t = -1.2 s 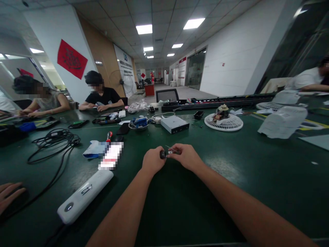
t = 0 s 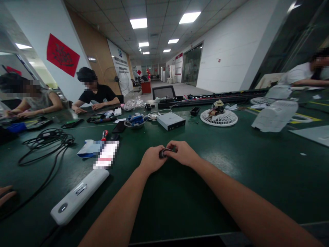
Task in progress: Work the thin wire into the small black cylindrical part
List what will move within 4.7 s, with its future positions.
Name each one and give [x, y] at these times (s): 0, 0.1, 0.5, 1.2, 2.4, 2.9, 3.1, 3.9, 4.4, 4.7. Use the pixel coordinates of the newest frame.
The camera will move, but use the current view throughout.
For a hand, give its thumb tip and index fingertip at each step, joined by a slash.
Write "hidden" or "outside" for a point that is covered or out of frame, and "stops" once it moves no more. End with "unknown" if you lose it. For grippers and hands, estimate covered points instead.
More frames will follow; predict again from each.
small black cylindrical part: [162, 154] [162, 154] [157, 150] [160, 152] [155, 149] [160, 150] stops
left hand: [166, 156]/[167, 155] [166, 156]/[167, 156] [161, 151]/[159, 151] [162, 152]/[160, 154] [156, 150]/[156, 150] [163, 153]/[162, 150] [165, 154]/[164, 149] stops

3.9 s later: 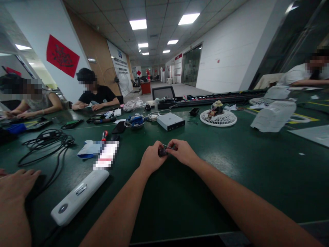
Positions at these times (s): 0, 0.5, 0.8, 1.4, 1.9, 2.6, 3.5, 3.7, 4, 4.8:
small screwdriver with thin metal shaft: [171, 148] [171, 149] [170, 150] [171, 148] [173, 149] [172, 151] [168, 151] [167, 153] [171, 151] [173, 148]
left hand: [167, 155]/[163, 149] [167, 155]/[164, 150] [167, 154]/[163, 149] [163, 152]/[160, 149] [162, 153]/[160, 148] [162, 152]/[163, 148] [158, 151]/[159, 146] [158, 151]/[159, 146] [160, 152]/[160, 147] [165, 155]/[169, 150]

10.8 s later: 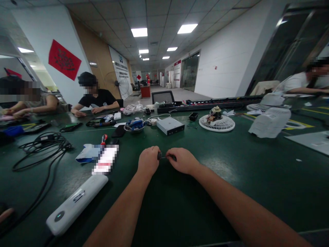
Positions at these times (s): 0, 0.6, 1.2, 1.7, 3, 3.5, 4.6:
small black cylindrical part: [159, 156] [160, 156] [161, 156] [154, 151] [161, 159] [162, 160] [162, 156]
left hand: [156, 155]/[159, 154] [158, 156]/[162, 151] [159, 156]/[165, 151] [156, 153]/[155, 146] [164, 163]/[167, 157] [164, 163]/[168, 157] [164, 159]/[167, 153]
right hand: [169, 158]/[167, 159] [169, 156]/[166, 156] [169, 157]/[167, 158] [166, 163]/[169, 160] [167, 159]/[168, 158] [166, 160]/[169, 157] [167, 155]/[166, 154]

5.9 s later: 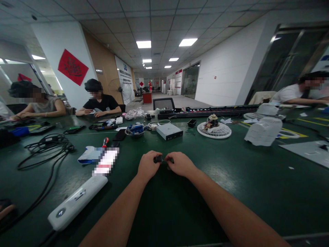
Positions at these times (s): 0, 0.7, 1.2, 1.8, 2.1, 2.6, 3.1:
left hand: [159, 162]/[162, 155] [158, 155]/[156, 150] [163, 161]/[164, 157] [164, 163]/[165, 156] [160, 159]/[162, 153] [158, 159]/[161, 153] [159, 161]/[165, 156]
right hand: [169, 161]/[165, 162] [165, 163]/[166, 162] [165, 158]/[162, 157] [165, 158]/[167, 157] [165, 155]/[166, 154] [169, 157]/[166, 158] [169, 161]/[166, 161]

